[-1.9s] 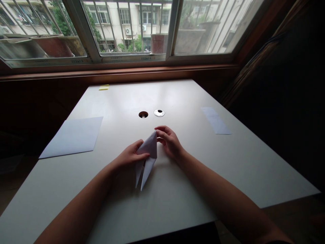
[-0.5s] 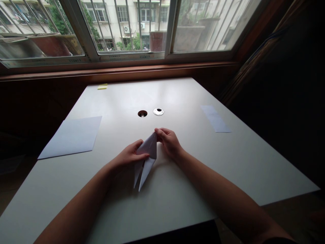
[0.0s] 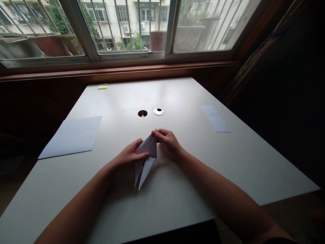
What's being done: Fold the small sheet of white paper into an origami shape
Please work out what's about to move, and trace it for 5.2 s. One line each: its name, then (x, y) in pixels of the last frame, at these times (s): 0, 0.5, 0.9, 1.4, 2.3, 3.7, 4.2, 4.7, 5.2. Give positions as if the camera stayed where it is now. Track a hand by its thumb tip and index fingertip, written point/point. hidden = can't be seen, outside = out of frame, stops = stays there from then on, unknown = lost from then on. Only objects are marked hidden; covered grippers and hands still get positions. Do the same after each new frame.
folded white origami paper: (147, 157) (147, 158) (147, 159) (147, 155) (151, 152) (154, 147) (149, 153) (143, 148) (145, 153)
left hand: (150, 153)/(146, 150) (150, 156)/(147, 150) (150, 156)/(147, 151) (149, 152)/(146, 148) (146, 145)/(144, 152) (147, 146)/(145, 148) (152, 151)/(150, 142) (147, 143)/(144, 142) (150, 149)/(145, 148)
right hand: (154, 133)/(154, 138) (156, 130)/(156, 137) (157, 129)/(157, 138) (150, 138)/(150, 140) (151, 138)/(150, 138) (163, 124)/(163, 129) (156, 130)/(156, 136) (149, 138)/(148, 138) (154, 132)/(154, 135)

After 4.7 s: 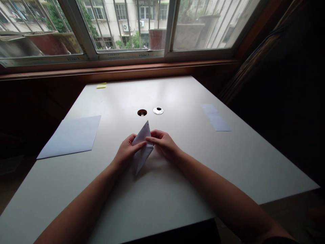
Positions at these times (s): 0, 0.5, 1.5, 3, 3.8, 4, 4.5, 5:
folded white origami paper: (142, 147) (145, 153) (138, 145) (144, 158) (143, 163) (143, 163) (141, 157) (140, 151)
left hand: (146, 143)/(143, 141) (149, 148)/(144, 147) (141, 139)/(137, 138) (148, 151)/(147, 152) (146, 145)/(143, 151) (145, 144)/(144, 150) (141, 140)/(142, 145) (136, 136)/(137, 142)
right hand: (148, 138)/(148, 137) (154, 131)/(154, 135) (146, 142)/(150, 144) (152, 136)/(155, 140) (150, 138)/(152, 141) (149, 138)/(152, 141) (147, 141)/(149, 143) (146, 143)/(149, 145)

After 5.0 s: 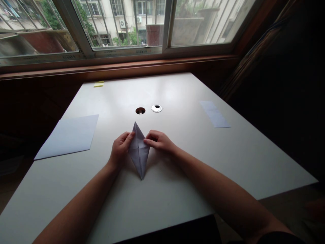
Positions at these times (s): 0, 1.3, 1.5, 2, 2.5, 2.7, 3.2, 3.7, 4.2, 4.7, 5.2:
folded white origami paper: (139, 149) (146, 152) (146, 152) (147, 163) (148, 167) (148, 165) (151, 160) (151, 156) (151, 151) (145, 155) (137, 142)
left hand: (134, 134)/(135, 140) (140, 139)/(140, 144) (140, 140)/(140, 145) (142, 142)/(142, 147) (144, 144)/(142, 149) (144, 144)/(141, 150) (146, 146)/(143, 152) (145, 146)/(142, 152) (145, 144)/(143, 150) (149, 151)/(146, 152) (139, 138)/(139, 135)
right hand: (144, 141)/(148, 143) (146, 138)/(152, 142) (146, 138)/(151, 142) (146, 140)/(149, 145) (145, 140)/(147, 143) (146, 138)/(147, 142) (147, 136)/(150, 140) (153, 129)/(156, 135) (155, 127)/(158, 133) (150, 130)/(153, 136) (144, 138)/(147, 140)

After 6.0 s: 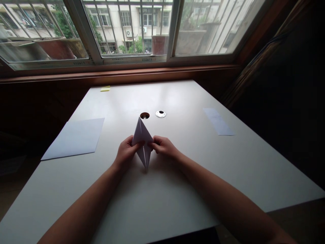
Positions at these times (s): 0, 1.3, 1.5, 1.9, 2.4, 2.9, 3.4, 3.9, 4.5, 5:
folded white origami paper: (142, 142) (129, 135) (132, 135) (138, 137) (133, 136) (132, 136) (132, 135) (135, 135) (142, 132) (141, 134)
left hand: (144, 142)/(142, 140) (132, 134)/(130, 133) (135, 136)/(133, 134) (140, 140)/(139, 136) (135, 137)/(133, 133) (134, 136)/(133, 132) (133, 136)/(133, 132) (137, 138)/(136, 135) (141, 142)/(141, 144) (132, 135)/(133, 136)
right hand: (149, 145)/(152, 147) (145, 156)/(145, 156) (145, 153)/(145, 154) (148, 148)/(149, 150) (149, 146)/(150, 150) (149, 146)/(151, 151) (149, 145)/(151, 150) (145, 151)/(146, 154) (148, 145)/(148, 149) (147, 150)/(149, 154)

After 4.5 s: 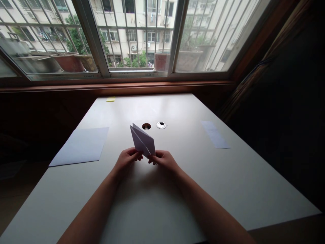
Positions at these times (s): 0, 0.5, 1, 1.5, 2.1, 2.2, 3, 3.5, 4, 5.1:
folded white origami paper: (144, 143) (143, 145) (140, 149) (140, 149) (141, 152) (142, 151) (144, 150) (143, 151) (142, 152) (141, 156)
left hand: (142, 153)/(143, 154) (135, 146)/(136, 146) (118, 142)/(131, 137) (136, 148)/(136, 141) (126, 143)/(138, 145) (129, 145)/(139, 146) (141, 152)/(138, 143) (142, 152)/(144, 151) (140, 150)/(142, 152) (140, 148)/(129, 136)
right hand: (149, 156)/(149, 160) (148, 160)/(149, 164) (149, 163)/(150, 167) (148, 162)/(149, 166) (150, 158)/(148, 151) (151, 157)/(149, 151) (152, 155)/(151, 152) (151, 156)/(150, 153) (151, 158)/(150, 154) (152, 157)/(148, 150)

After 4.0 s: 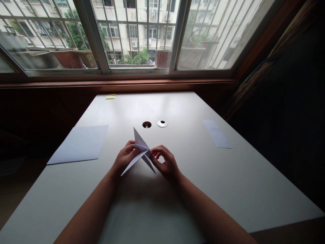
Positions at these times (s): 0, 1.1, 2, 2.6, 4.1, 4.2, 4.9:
folded white origami paper: (142, 151) (141, 155) (146, 158) (160, 158) (159, 155) stops
left hand: (140, 149)/(142, 151) (140, 147)/(129, 134) (143, 152)/(146, 148) (151, 170)/(154, 170) (150, 166)/(154, 166) (150, 165)/(154, 166) (148, 160)/(150, 162)
right hand: (152, 158)/(150, 153) (152, 156)/(148, 149) (155, 161)/(152, 162) (165, 168)/(160, 166) (162, 165)/(161, 165) (162, 165)/(160, 164) (165, 163)/(161, 160)

